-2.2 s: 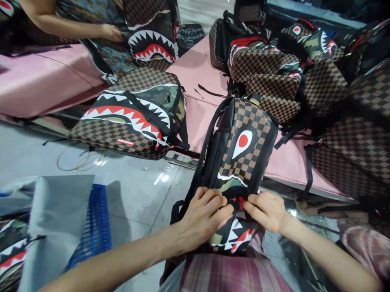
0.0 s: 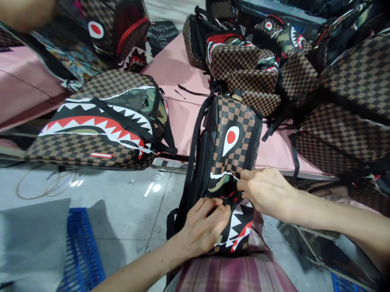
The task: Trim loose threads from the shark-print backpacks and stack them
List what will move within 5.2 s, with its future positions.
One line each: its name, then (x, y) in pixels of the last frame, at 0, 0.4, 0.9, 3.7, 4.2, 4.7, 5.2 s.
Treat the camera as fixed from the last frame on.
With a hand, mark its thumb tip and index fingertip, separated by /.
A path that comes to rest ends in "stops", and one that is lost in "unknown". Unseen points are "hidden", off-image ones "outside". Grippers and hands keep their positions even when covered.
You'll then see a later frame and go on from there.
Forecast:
small black thread snips: hidden (241, 177) (230, 193) hidden hidden hidden hidden
right hand: (246, 193)/(247, 194) (231, 189)/(229, 181) (237, 192)/(239, 197) (250, 188)/(253, 192) stops

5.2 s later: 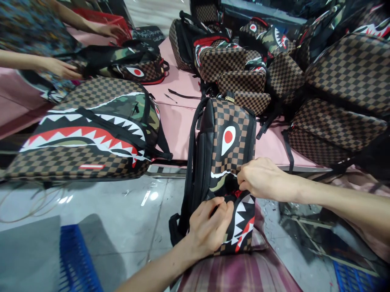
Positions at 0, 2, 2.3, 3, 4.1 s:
checkered camo shark-print backpack: (222, 177) (231, 176) (244, 176) (246, 180) (247, 170)
small black thread snips: hidden hidden hidden (244, 150) (279, 186)
right hand: (244, 184)/(248, 189) (280, 164)/(270, 152) (279, 191)/(262, 177) (252, 161)/(240, 159) (272, 191)/(265, 188)

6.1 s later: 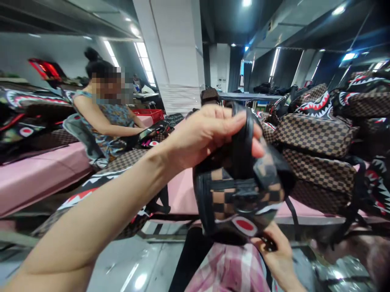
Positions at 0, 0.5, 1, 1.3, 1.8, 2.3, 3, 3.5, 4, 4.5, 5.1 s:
checkered camo shark-print backpack: (241, 182) (237, 170) (229, 167) (229, 168) (224, 171) (228, 174) (231, 172) (234, 174) (235, 171) (235, 177) (232, 180)
small black thread snips: (268, 243) (258, 186) (261, 183) (261, 176) (260, 163) (258, 149) (268, 141) (258, 147) (258, 136) (258, 124) (238, 124)
left hand: (249, 119)/(259, 141) (237, 123)/(239, 132) (218, 142)/(222, 140) (211, 139)/(215, 140) (220, 142)/(221, 147) (249, 121)/(246, 127) (227, 121)/(228, 123) (244, 146)/(241, 146) (233, 151)/(235, 145) (243, 155)/(241, 143) (251, 175)/(240, 173)
right hand: (260, 237)/(260, 236) (258, 186)/(248, 176) (260, 179)/(254, 177) (264, 167)/(261, 163) (246, 156)/(234, 151) (260, 152)/(252, 145) (261, 140)/(266, 138) (267, 148)/(262, 143) (270, 162)/(264, 154) (248, 130)/(239, 128) (231, 128)/(239, 137)

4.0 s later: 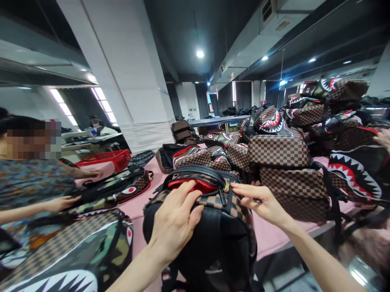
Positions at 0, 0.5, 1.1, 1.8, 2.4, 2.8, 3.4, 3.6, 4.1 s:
checkered camo shark-print backpack: (204, 231) (206, 239) (204, 244) (206, 251) (210, 252) (210, 254) (208, 258) stops
small black thread snips: (224, 174) (220, 162) (200, 165) (199, 167) (195, 168) (192, 168) (204, 171) (209, 173) (221, 176)
left hand: (198, 204)/(200, 193) (212, 204)/(208, 185) (223, 232)/(212, 228) (181, 182)/(173, 192) (187, 193)/(187, 195) (189, 194)/(184, 198) unknown
right hand: (242, 202)/(234, 193) (210, 173)/(202, 170) (193, 173)/(205, 179) (192, 176)/(205, 181) (199, 176)/(196, 173) (192, 181)/(192, 183) (188, 184)/(188, 187) (186, 184)/(188, 188) (209, 187)/(222, 191)

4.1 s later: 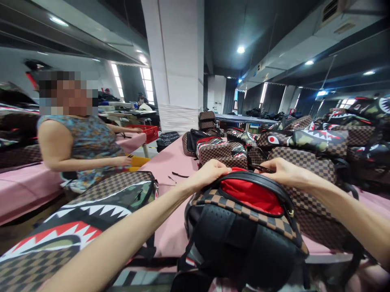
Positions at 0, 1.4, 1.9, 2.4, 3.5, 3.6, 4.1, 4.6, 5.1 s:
checkered camo shark-print backpack: (244, 231) (235, 220) (246, 235) (224, 285) (220, 259) (222, 257) (223, 259) (223, 260) (223, 266)
small black thread snips: (263, 169) (274, 189) (299, 210) hidden (246, 235) (248, 235) (261, 264) (261, 261) (261, 261)
left hand: (234, 171)/(220, 176) (233, 161)/(230, 170) (229, 225)/(241, 215) (210, 201)/(220, 206) (199, 257)/(207, 260) (199, 263)/(205, 267) outside outside outside
right hand: (253, 175)/(259, 183) (259, 195)/(266, 200) (278, 215)/(275, 211) unknown

